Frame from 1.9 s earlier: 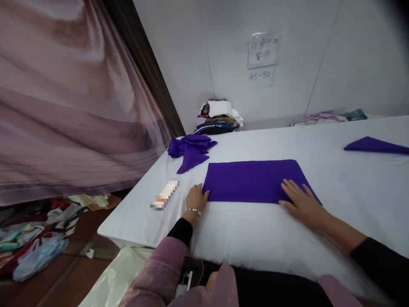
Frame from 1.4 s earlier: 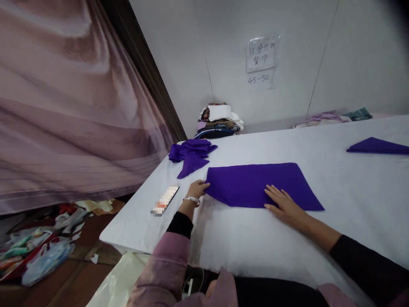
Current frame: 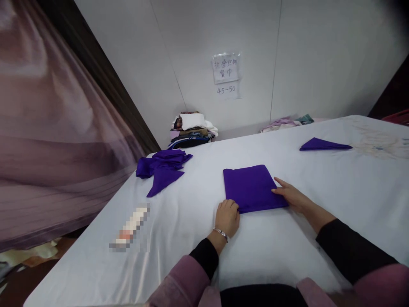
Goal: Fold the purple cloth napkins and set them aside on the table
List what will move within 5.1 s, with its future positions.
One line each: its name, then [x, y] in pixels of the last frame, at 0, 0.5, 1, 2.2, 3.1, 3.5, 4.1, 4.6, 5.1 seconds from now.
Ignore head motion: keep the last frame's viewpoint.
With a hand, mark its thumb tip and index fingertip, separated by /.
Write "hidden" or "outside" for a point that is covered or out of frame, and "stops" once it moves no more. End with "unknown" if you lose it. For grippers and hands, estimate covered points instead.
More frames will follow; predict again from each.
left hand: [236, 212]/[240, 210] [234, 212]/[239, 209] [235, 212]/[240, 208] [233, 212]/[238, 209] [244, 210]/[242, 198] [252, 219]/[241, 197] stops
right hand: [272, 191]/[273, 179] [271, 180]/[273, 170] [266, 171]/[270, 162] [283, 190]/[284, 177] [248, 212]/[240, 195] [227, 196]/[220, 187] [222, 179]/[219, 169] [250, 174]/[251, 165] [252, 194]/[252, 180]

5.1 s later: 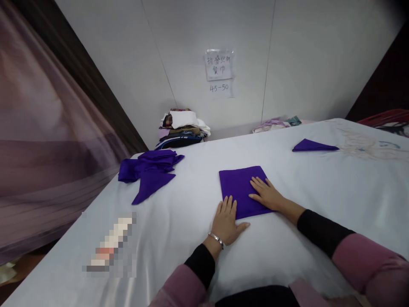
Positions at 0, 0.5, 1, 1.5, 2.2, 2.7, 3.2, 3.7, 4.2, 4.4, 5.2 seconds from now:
purple cloth napkin: [246, 190] [246, 190] [246, 190] [246, 190] [246, 190] [246, 190] [251, 192] [250, 190] [235, 196] stops
right hand: [249, 198]/[248, 183] [260, 208]/[259, 191] [266, 208]/[262, 190] [264, 209]/[264, 192] [241, 204]/[237, 186] [219, 190]/[213, 181] [247, 167]/[245, 163] [255, 173]/[256, 171] [265, 204]/[264, 202] [251, 197]/[247, 189] [206, 191]/[204, 181]

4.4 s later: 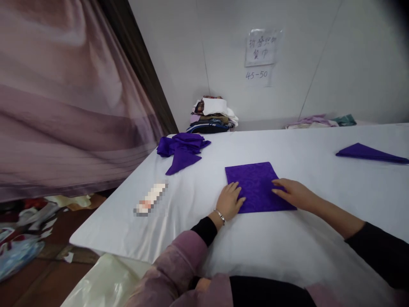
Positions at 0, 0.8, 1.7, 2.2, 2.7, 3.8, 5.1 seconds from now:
purple cloth napkin: [255, 186] [256, 187] [256, 187] [256, 187] [256, 187] [256, 187] [247, 151]
left hand: [244, 199]/[243, 188] [249, 205]/[242, 190] [238, 176]/[232, 168] [236, 173]/[230, 166] [223, 174]/[227, 168] [233, 176]/[233, 170] [222, 161]/[225, 161]
right hand: [273, 190]/[270, 183] [228, 176]/[226, 167] [254, 170]/[254, 163] [255, 178]/[256, 168] [225, 186]/[224, 177] [255, 246]/[242, 223] [283, 157]/[275, 157]

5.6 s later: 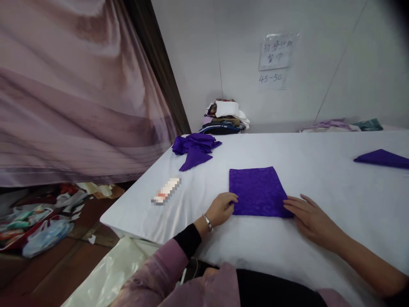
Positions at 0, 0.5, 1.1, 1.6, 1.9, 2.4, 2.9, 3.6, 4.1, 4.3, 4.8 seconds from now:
left hand: [232, 205]/[239, 204] [248, 202]/[243, 188] [249, 202]/[243, 188] [249, 203]/[243, 189] [247, 179]/[240, 170] unknown
right hand: [294, 217]/[279, 207] [268, 218]/[265, 198] [244, 193]/[243, 179] [252, 186]/[251, 173] [250, 189]/[250, 176] [251, 181]/[252, 170] [251, 183]/[255, 172] [263, 206]/[266, 190] [250, 196]/[254, 182] [256, 193]/[259, 180] [252, 207]/[254, 190]

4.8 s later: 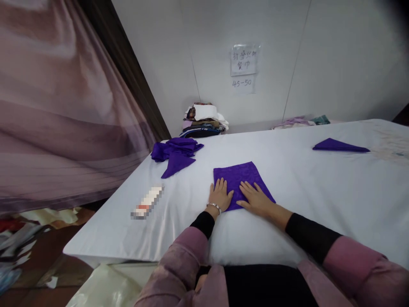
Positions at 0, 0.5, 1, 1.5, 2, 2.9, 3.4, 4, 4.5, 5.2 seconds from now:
right hand: [238, 202]/[238, 186] [266, 209]/[261, 192] [271, 201]/[255, 196] [277, 155]/[273, 145] [255, 167]/[253, 160] [219, 179]/[215, 171] [254, 168]/[250, 166] [264, 174]/[264, 173] [260, 205]/[253, 203] [255, 206]/[250, 207]

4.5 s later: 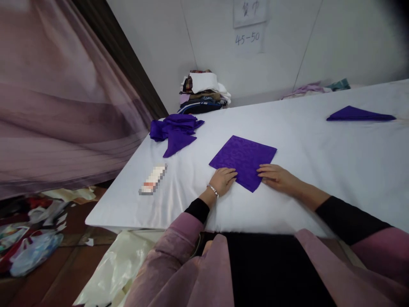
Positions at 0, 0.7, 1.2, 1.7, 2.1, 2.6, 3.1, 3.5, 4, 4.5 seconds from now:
left hand: [236, 178]/[239, 175] [245, 187]/[247, 181] [245, 180]/[247, 182] [245, 178]/[245, 177] [246, 182]/[248, 183] [246, 183]/[247, 184] [251, 186]/[252, 183] [248, 181]/[250, 182] [239, 182]/[241, 178] [235, 181]/[239, 180]
right hand: [263, 180]/[256, 178] [259, 180]/[254, 182] [260, 182]/[252, 177] [257, 174]/[254, 177] [257, 173]/[253, 175] [257, 179]/[252, 179] [257, 178]/[251, 178] [258, 180]/[250, 178] [255, 180]/[248, 179] [253, 185]/[246, 185]

